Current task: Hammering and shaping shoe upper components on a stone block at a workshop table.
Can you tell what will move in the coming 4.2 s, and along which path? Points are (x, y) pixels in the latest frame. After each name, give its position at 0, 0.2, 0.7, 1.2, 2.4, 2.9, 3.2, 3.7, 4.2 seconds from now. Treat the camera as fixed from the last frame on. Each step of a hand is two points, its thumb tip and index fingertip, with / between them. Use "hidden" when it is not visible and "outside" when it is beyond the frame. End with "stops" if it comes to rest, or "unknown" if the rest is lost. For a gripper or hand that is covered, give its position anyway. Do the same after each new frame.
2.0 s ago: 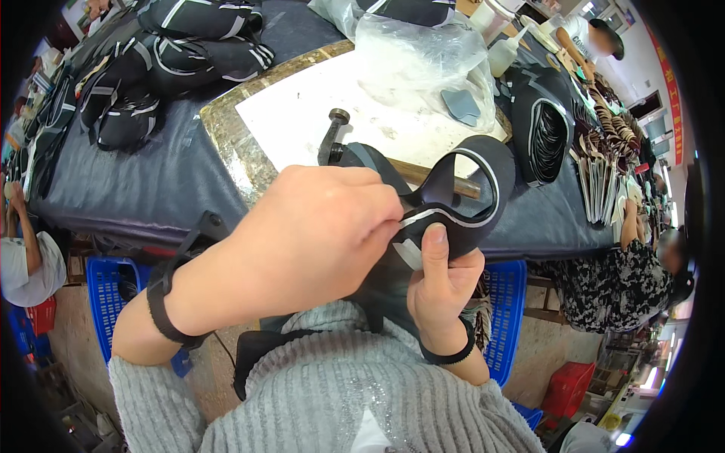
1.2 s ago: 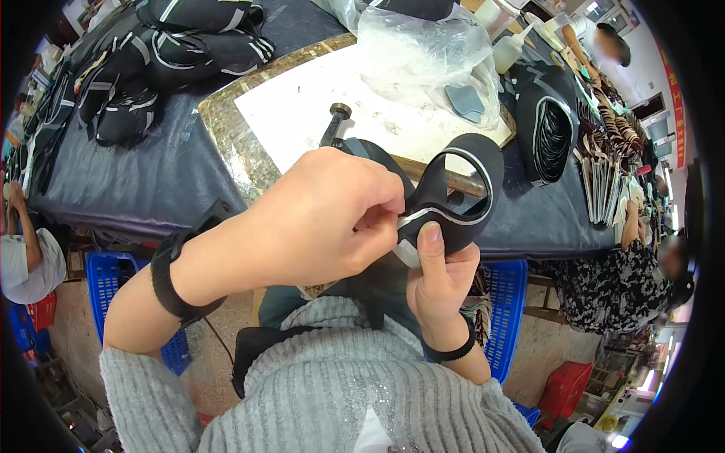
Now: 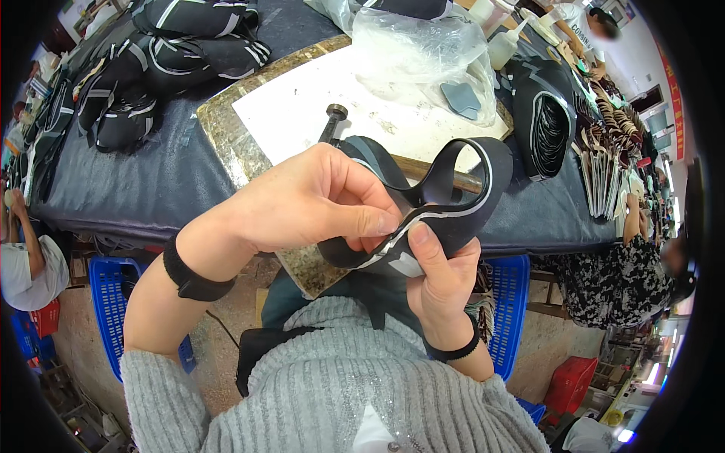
black shoe upper with grey trim: (428, 215) (429, 215) (429, 210) (419, 213) (325, 277) (319, 280) (318, 283) (325, 283) (334, 284)
left hand: (393, 230)/(391, 232) (381, 229)/(378, 221) (364, 227)/(371, 221) (384, 238)/(382, 228) (295, 258)/(290, 248) (293, 262)/(294, 251) (302, 281)/(296, 262) (307, 282)/(305, 260) (303, 287)/(307, 270)
right hand: (420, 229)/(422, 209) (415, 227)/(413, 212) (413, 226)/(406, 219) (420, 226)/(410, 211) (340, 259)/(341, 250) (324, 264)/(320, 253) (324, 260)/(314, 250) (335, 273)/(322, 255) (343, 277)/(329, 263)

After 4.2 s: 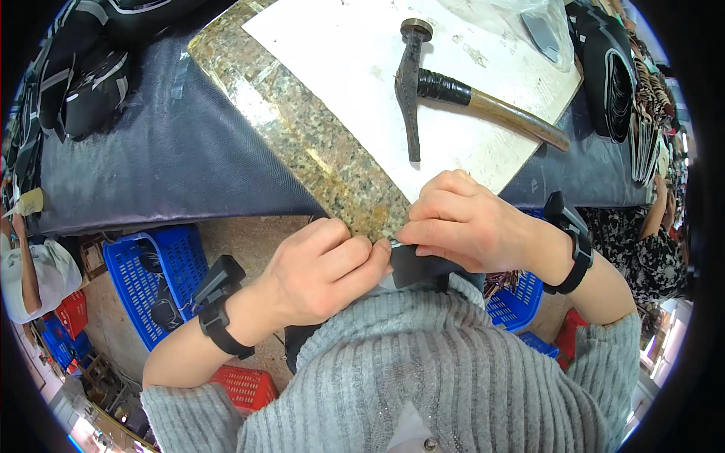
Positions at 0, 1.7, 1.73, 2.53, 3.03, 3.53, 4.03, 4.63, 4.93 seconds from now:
black shoe upper with grey trim: (417, 265) (415, 265) (415, 264) (427, 258) (426, 256) (432, 260) (452, 257) (449, 257) (435, 261)
wooden-handled hammer: (464, 95) (464, 95) (464, 95) (464, 95) (496, 116) (461, 176) (453, 170) (451, 170) (450, 178)
left hand: (373, 267)/(383, 251) (361, 266)/(376, 255) (360, 266)/(376, 255) (367, 269)/(374, 250) (368, 272)/(373, 255) (377, 261)/(396, 245) (390, 262)/(394, 256) stops
right hand: (425, 253)/(412, 240) (450, 253)/(423, 252) (450, 254)/(423, 253) (462, 204)/(435, 178) (485, 160)/(484, 127) (440, 230)/(464, 181) stops

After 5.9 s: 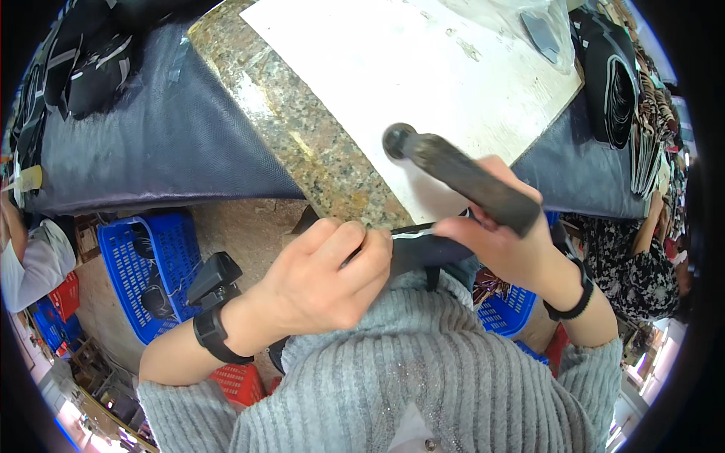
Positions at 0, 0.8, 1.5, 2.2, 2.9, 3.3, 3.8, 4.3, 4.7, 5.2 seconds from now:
black shoe upper with grey trim: (419, 249) (400, 257) (404, 254) (392, 264) (382, 268) (383, 267) (392, 261) (395, 263) (396, 254) (354, 411)
wooden-handled hammer: (464, 181) (462, 261) (495, 245) (453, 260) (442, 260) (427, 263) (505, 259) (440, 264) (465, 180) (447, 94)
left hand: (364, 268)/(373, 247) (373, 251)/(375, 235) (370, 248)/(370, 242) (364, 257)/(365, 246) (360, 262)/(358, 246) (360, 259)/(350, 254) (361, 262)/(349, 258) (362, 259)/(351, 258) (360, 255)/(330, 234) (332, 434)/(256, 401)
right hand: (443, 224)/(458, 184) (462, 273)/(486, 253) (460, 270)/(489, 247) (452, 277)/(474, 251) (440, 280)/(471, 252) (433, 278)/(467, 249) (449, 281)/(483, 253) (445, 280)/(475, 251) (448, 217)/(479, 189) (533, 83)/(498, 98)

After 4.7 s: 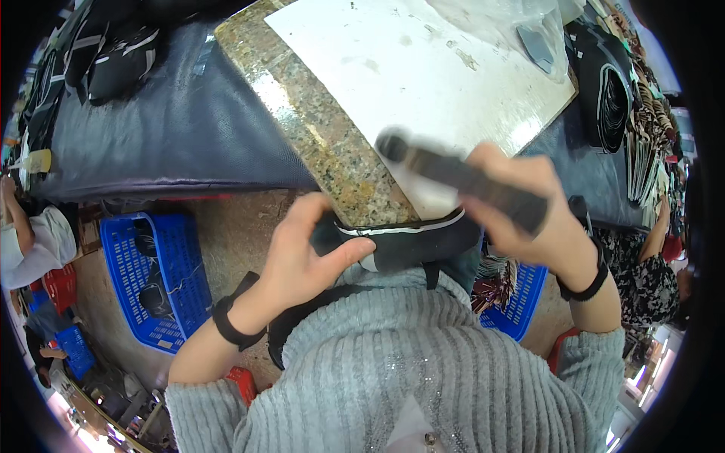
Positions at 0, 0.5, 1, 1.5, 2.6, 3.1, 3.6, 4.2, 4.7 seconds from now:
black shoe upper with grey trim: (402, 243) (365, 337) (562, 240) (535, 233) (553, 217) (591, 157) hidden (606, 111) (606, 111)
wooden-handled hammer: (467, 179) (448, 97) (461, 107) (473, 117) stops
left hand: (367, 245)/(339, 225) (349, 371)/(270, 342) (677, 203)/(652, 186) (607, 226)/(649, 174) (602, 144)/(600, 153) unknown
right hand: (451, 205)/(480, 182) (519, 78)/(493, 95) (658, 253)/(634, 216) (600, 223)/(593, 179) (624, 185)/(607, 169) (681, 197)/(645, 137) unknown

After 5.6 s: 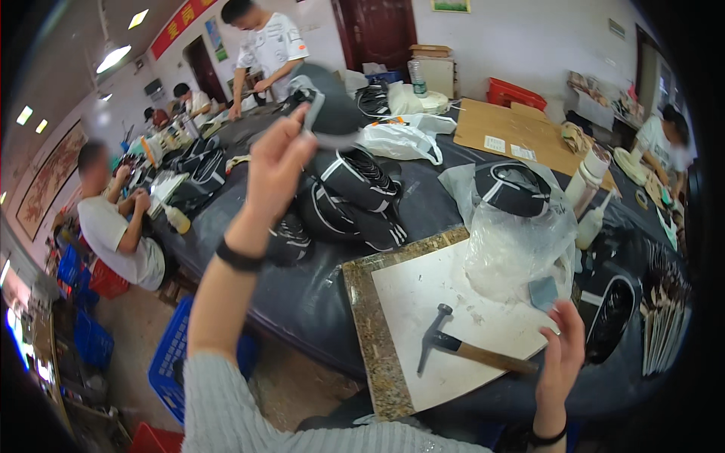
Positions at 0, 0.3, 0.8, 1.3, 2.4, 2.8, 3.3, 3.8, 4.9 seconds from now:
black shoe upper with grey trim: (326, 104) (461, 281) (468, 320) (476, 311) (253, 329) (326, 426) (400, 413) (394, 421) (399, 428)
left hand: (310, 143)/(308, 148) (426, 303)/(426, 295) (425, 338)/(430, 331) (427, 291)/(432, 294) (242, 315)/(246, 262) (324, 427)/(329, 407) (384, 408)/(387, 393) (380, 416)/(385, 395) (378, 417)/(386, 402)
right hand: (550, 337)/(562, 302) (448, 300)/(446, 279) (446, 350)/(450, 335) (512, 315)/(490, 299) (440, 380)/(414, 368) (328, 443)/(334, 410) (409, 407)/(407, 395) (410, 412)/(402, 401) (417, 415)/(408, 407)

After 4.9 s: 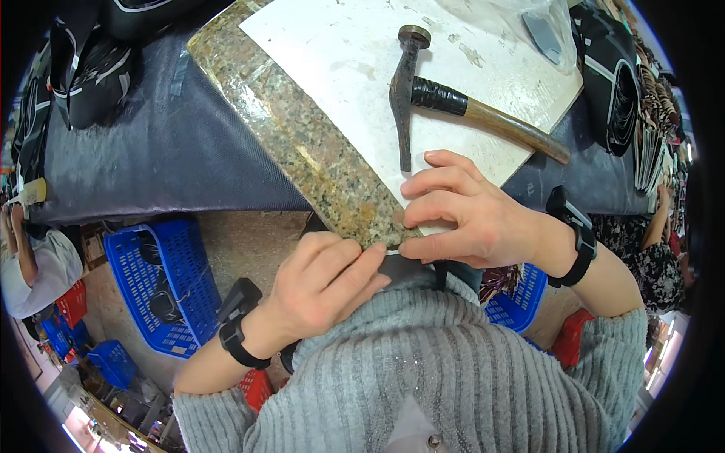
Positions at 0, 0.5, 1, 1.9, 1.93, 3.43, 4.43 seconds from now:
wooden-handled hammer: (462, 105) (462, 105) (488, 229) (469, 262) (469, 262) (486, 262) (457, 266)
black shoe upper with grey trim: (406, 270) (415, 257) (412, 258) (403, 274) (403, 274) (408, 265) (392, 271)
left hand: (375, 278)/(379, 254) (375, 278)/(382, 255) (377, 281)/(389, 258) (376, 279)/(370, 261) (376, 278)/(372, 262) (364, 265)/(383, 249) (361, 264)/(371, 243)
right hand: (433, 253)/(418, 249) (458, 207)/(443, 194) (472, 239)/(469, 206) (460, 281)/(474, 250) (461, 280)/(475, 249) (474, 276)/(488, 250) (465, 272)/(476, 257)

